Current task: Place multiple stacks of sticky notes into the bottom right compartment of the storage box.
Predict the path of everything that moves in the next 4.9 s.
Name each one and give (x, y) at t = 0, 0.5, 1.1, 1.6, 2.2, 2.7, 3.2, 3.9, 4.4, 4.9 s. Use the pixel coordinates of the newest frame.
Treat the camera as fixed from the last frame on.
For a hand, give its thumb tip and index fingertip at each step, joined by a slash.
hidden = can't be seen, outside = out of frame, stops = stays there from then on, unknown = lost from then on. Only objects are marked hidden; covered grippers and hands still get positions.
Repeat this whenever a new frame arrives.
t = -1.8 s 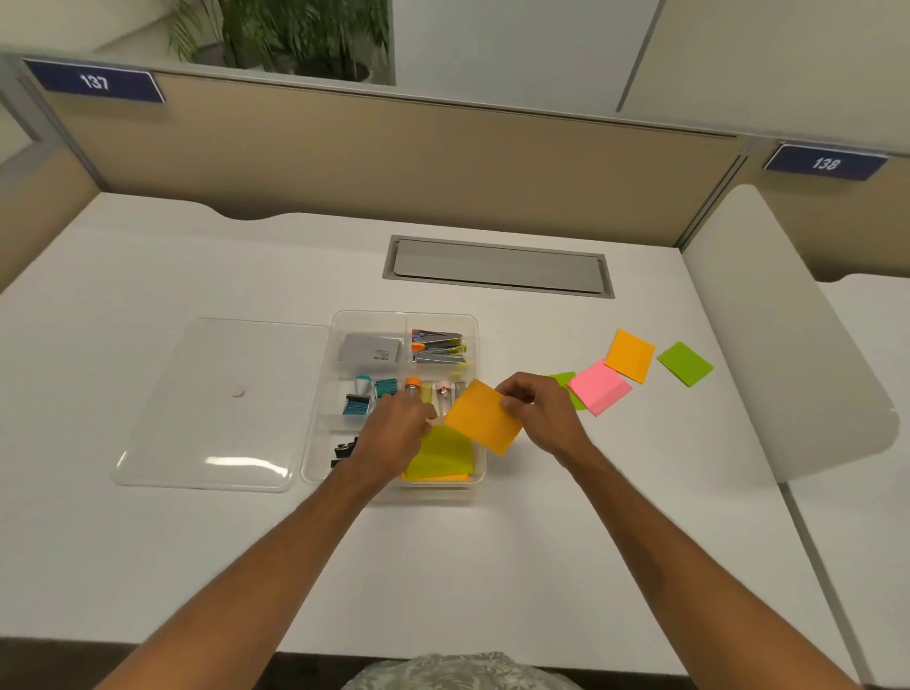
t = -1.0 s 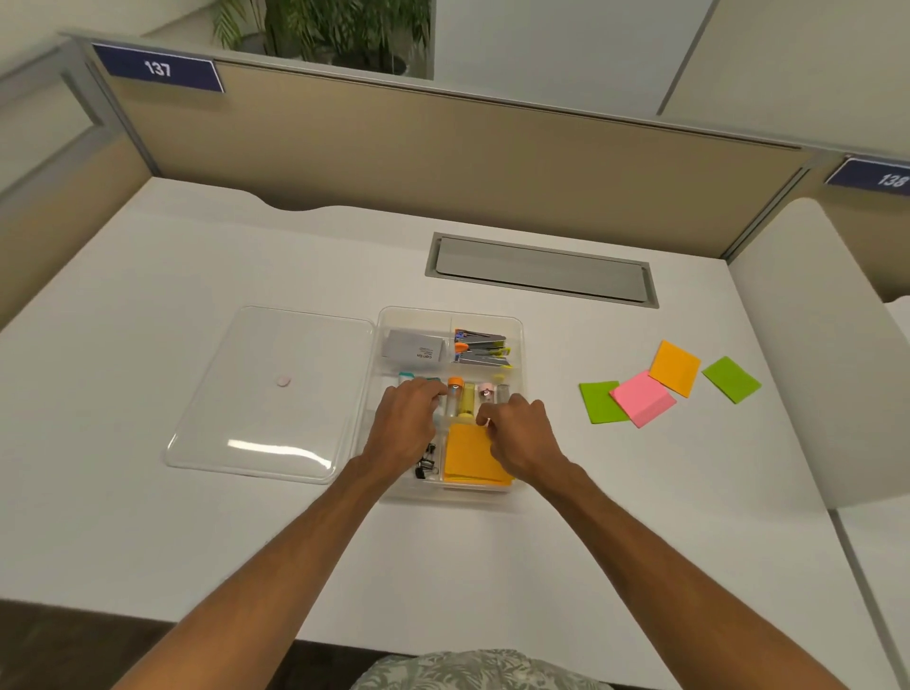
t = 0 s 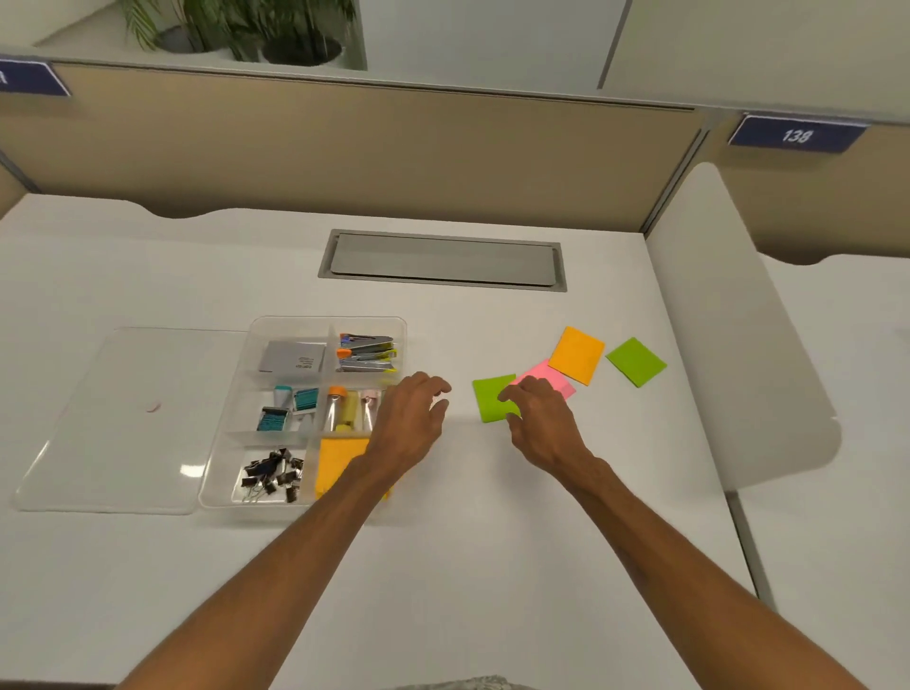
green sticky note pad: (495, 398) (495, 398) (513, 401) (488, 399) (345, 442) (351, 473) hidden hidden hidden hidden
pink sticky note pad: (549, 380) (526, 402) (543, 413) (537, 403) (432, 408) (388, 420) (345, 475) (368, 472) stops
left hand: (443, 400)/(448, 388) (492, 411)/(493, 390) (504, 411)/(498, 379) (475, 388)/(472, 388) (329, 420)/(332, 412) (342, 451)/(335, 437) (294, 419)/(299, 422) (400, 408)/(399, 393) (544, 403)/(541, 382) (584, 390)/(578, 368)
right hand: (516, 417)/(504, 398) (547, 407)/(526, 370) (574, 410)/(552, 396) (565, 406)/(551, 397) (442, 392)/(432, 375) (394, 404)/(388, 390) (344, 460)/(338, 449) (436, 424)/(429, 412) (594, 406)/(596, 386) (634, 375)/(655, 353)

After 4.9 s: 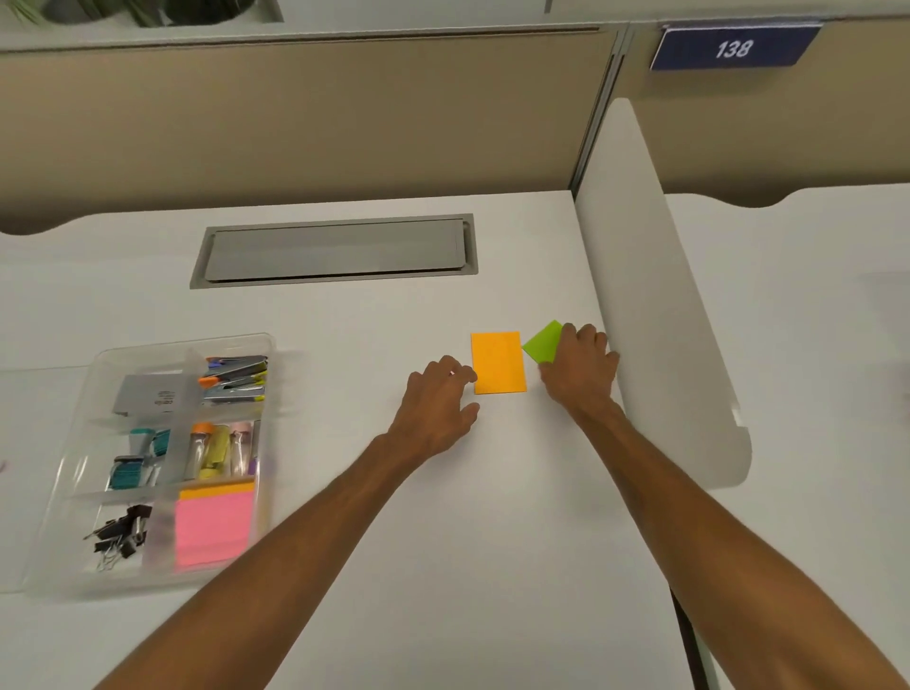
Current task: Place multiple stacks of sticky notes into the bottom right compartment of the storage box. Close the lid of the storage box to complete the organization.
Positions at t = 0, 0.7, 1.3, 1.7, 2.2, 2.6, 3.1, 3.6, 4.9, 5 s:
orange rectangular sticky note pad: (498, 363) (508, 365) (462, 405) (339, 432) (175, 513) (198, 531) (150, 540) stops
green sticky note pad: (547, 343) (557, 373) (530, 395) (431, 435) (305, 462) (266, 477) (190, 514) (210, 524) stops
left hand: (478, 399)/(474, 371) (501, 392)/(496, 331) (456, 401)/(451, 364) (310, 408)/(320, 398) (144, 493)/(156, 483) (180, 508)/(187, 493) (128, 488)/(140, 478) (113, 492)/(119, 483) outside outside
right hand: (545, 370)/(570, 340) (566, 389)/(574, 364) (529, 410)/(528, 368) (436, 405)/(432, 408) (303, 435)/(295, 440) (268, 450)/(255, 453) (197, 499)/(190, 495) (209, 499)/(204, 486) outside outside

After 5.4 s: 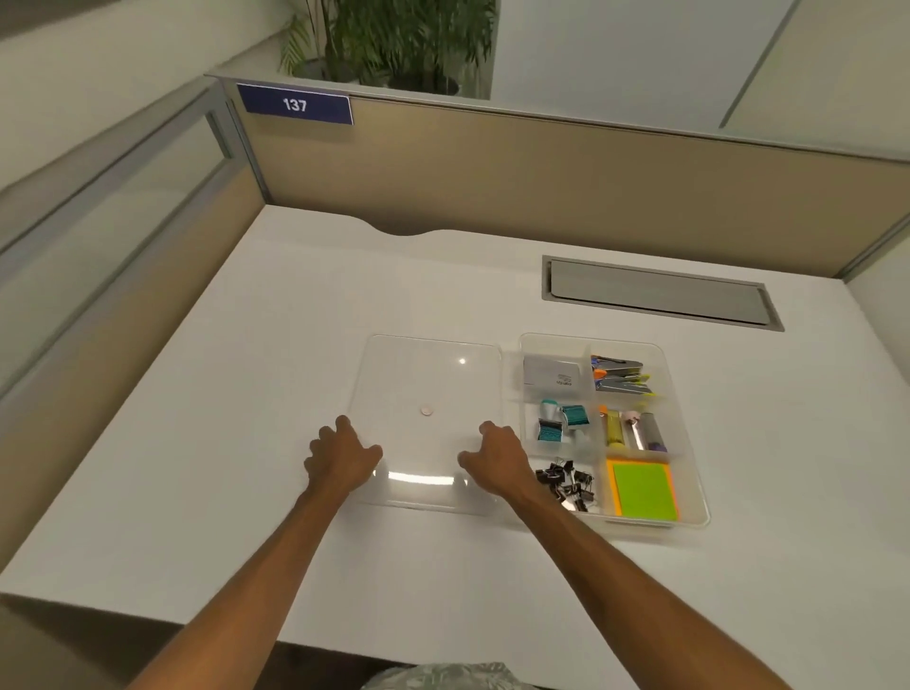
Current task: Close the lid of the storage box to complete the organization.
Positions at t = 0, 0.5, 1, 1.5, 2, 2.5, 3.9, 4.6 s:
clear plastic box lid: (425, 420) (419, 406) (457, 355) (605, 310) (629, 370) (602, 418) (599, 430) (597, 429)
left hand: (376, 449)/(345, 428) (359, 394)/(358, 394) (464, 337)/(445, 335) (659, 319)/(652, 312) (557, 419)/(539, 407) (546, 451)/(517, 436) (547, 441)/(518, 398) (574, 418)/(544, 372)
right hand: (464, 457)/(481, 437) (463, 449)/(479, 437) (483, 354)/(476, 355) (667, 352)/(655, 342) (737, 426)/(721, 412) (703, 464)/(697, 451) (678, 467)/(693, 430) (643, 430)/(668, 397)

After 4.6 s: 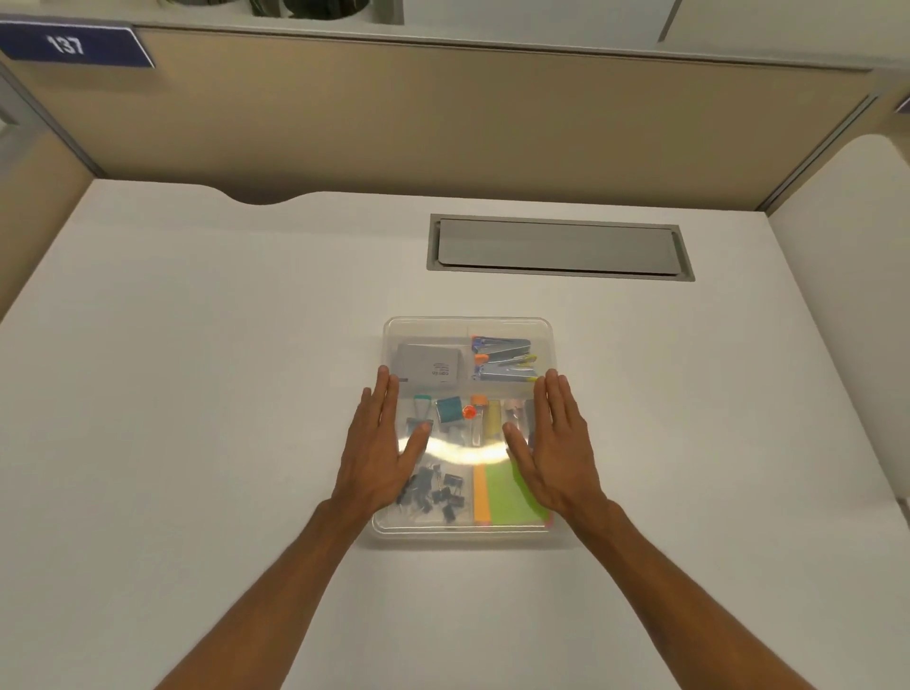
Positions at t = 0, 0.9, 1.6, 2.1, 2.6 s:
left hand: (427, 422)/(395, 371) (435, 353)/(408, 312) (438, 469)/(416, 414) (457, 493)/(422, 416) (463, 513)/(429, 421)
right hand: (512, 424)/(544, 381) (494, 354)/(520, 312) (498, 475)/(529, 424) (485, 487)/(521, 425) (484, 498)/(518, 429)

